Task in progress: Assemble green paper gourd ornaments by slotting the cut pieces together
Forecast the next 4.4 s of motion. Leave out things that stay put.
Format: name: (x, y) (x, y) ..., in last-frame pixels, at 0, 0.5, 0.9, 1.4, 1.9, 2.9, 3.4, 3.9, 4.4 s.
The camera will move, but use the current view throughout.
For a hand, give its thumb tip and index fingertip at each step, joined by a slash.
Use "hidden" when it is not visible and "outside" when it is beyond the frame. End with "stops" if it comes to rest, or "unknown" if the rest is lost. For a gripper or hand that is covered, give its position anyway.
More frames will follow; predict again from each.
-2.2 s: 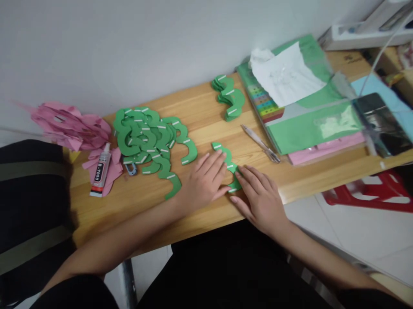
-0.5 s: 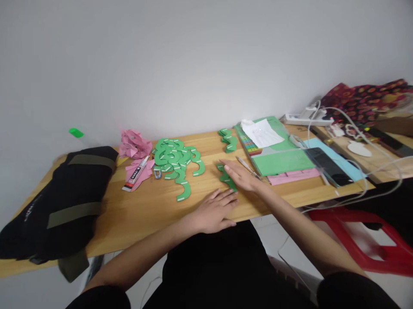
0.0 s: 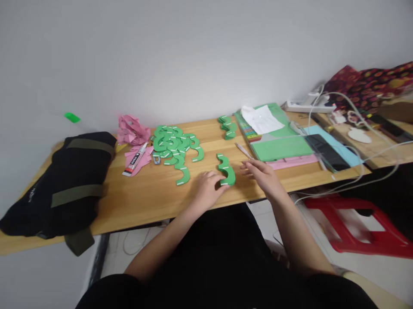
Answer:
green layered paper gourd ornament: (227, 171) (217, 195) (206, 184) (189, 196) (200, 179) (207, 167) (210, 167) (212, 168) (212, 177)
left hand: (228, 186)/(227, 182) (213, 210)/(211, 202) (193, 197)/(191, 184) (198, 185)/(202, 182) (205, 172)/(204, 174) (216, 170)/(209, 161) (214, 169)/(211, 162) (212, 165)/(210, 166) (213, 171)/(213, 170)
right hand: (244, 162)/(241, 167) (219, 193)/(220, 192) (217, 195)/(217, 183) (208, 208)/(206, 193) (207, 197)/(209, 179) (217, 177)/(218, 163) (223, 171)/(222, 163) (226, 169)/(222, 163) (220, 165)/(220, 159)

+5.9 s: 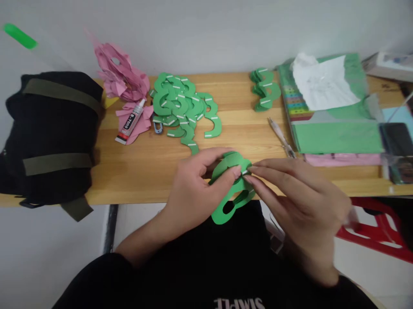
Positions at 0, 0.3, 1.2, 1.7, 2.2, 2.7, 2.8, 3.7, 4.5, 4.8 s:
green layered paper gourd ornament: (234, 185) (234, 187) (234, 195) (232, 194) (233, 198) (235, 200) (235, 197) (238, 195) (229, 174) (225, 168)
left hand: (238, 170)/(239, 157) (235, 171)/(241, 158) (236, 173)/(241, 168) (237, 174)/(243, 167) (236, 176)/(245, 170) (242, 184)/(242, 160) (242, 186)/(243, 159) (243, 184)/(246, 157) (230, 161)/(225, 140) (225, 153)/(218, 134)
right hand: (251, 179)/(250, 175) (254, 178)/(251, 176) (250, 182)/(250, 178) (252, 182)/(249, 180) (252, 184)/(252, 182) (254, 186)/(253, 183) (255, 187)/(254, 184) (258, 184)/(257, 184) (323, 95)/(320, 100) (333, 71)/(335, 72)

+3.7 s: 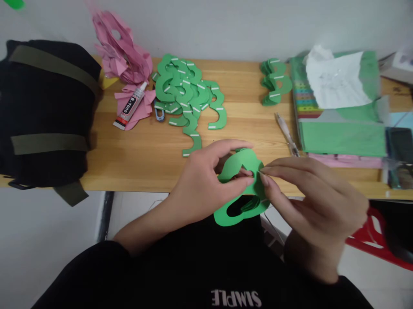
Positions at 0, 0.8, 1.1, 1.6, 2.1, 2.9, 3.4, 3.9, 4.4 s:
green layered paper gourd ornament: (243, 189) (233, 167) (229, 160) (223, 94) hidden hidden hidden hidden hidden
left hand: (249, 177)/(254, 149) (236, 154)/(231, 131) (232, 145)/(225, 124) (239, 66)/(225, 25) unknown
right hand: (264, 179)/(265, 178) (337, 92)/(333, 97) (349, 68)/(351, 69) (367, 32)/(342, 46) unknown

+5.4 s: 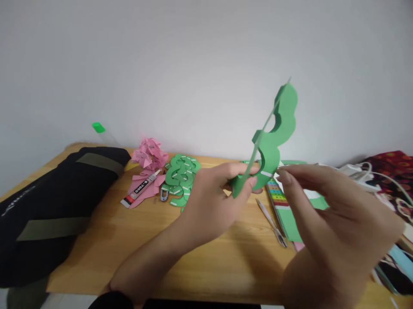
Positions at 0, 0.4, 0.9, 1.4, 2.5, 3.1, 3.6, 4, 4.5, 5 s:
green layered paper gourd ornament: (270, 140) (247, 136) (247, 139) (262, 147) (256, 149) (259, 146) (252, 153) (246, 160) (262, 208) (254, 228)
left hand: (254, 179)/(261, 178) (262, 174)/(259, 173) (259, 173)/(254, 172) (265, 185)/(254, 183) (269, 194)/(266, 191) (267, 188)/(272, 188) (240, 157)/(229, 131) (243, 180)/(256, 172) (250, 193)/(251, 185) (264, 204)/(253, 211)
right hand: (281, 178)/(279, 174) (267, 183)/(267, 180) (265, 184)/(265, 183) (287, 187)/(282, 193) (285, 177)/(284, 176) (284, 178)/(282, 175) (275, 171)/(269, 168) (267, 173)/(263, 155) (260, 183)/(257, 159) (268, 187)/(268, 190)

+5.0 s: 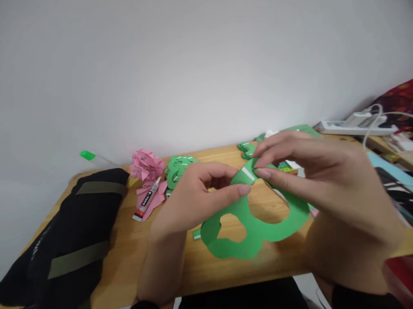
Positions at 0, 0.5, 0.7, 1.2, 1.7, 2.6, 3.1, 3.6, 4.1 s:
green layered paper gourd ornament: (252, 217) (251, 218) (247, 214) (242, 212) (241, 212) (247, 214) stops
left hand: (258, 188)/(250, 197) (258, 186)/(251, 197) (254, 187)/(251, 201) (249, 187)/(245, 204) (246, 186)/(242, 203) (249, 187)/(246, 198) (250, 186)/(246, 198) (252, 183)/(245, 193) (251, 184)/(247, 193)
right hand: (257, 170)/(258, 173) (262, 179)/(253, 182) (261, 180)/(256, 186) (260, 181)/(251, 185) (262, 184)/(254, 185) (264, 174)/(264, 180) (263, 176)/(260, 179) (268, 180)/(264, 179) (267, 174)/(259, 178)

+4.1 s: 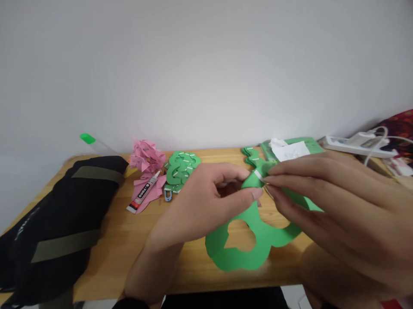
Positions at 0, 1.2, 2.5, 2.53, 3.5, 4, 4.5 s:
green layered paper gourd ornament: (256, 221) (257, 218) (258, 218) (258, 218) (261, 229) (266, 236) (264, 237)
left hand: (261, 191)/(253, 200) (257, 186)/(260, 169) (253, 185)/(262, 168) (253, 185)/(262, 168) (258, 187)/(269, 172) (262, 192)/(276, 176) (265, 192)/(270, 181)
right hand: (278, 183)/(270, 186) (283, 182)/(275, 189) (279, 175)/(269, 164) (280, 175)/(270, 164) unknown

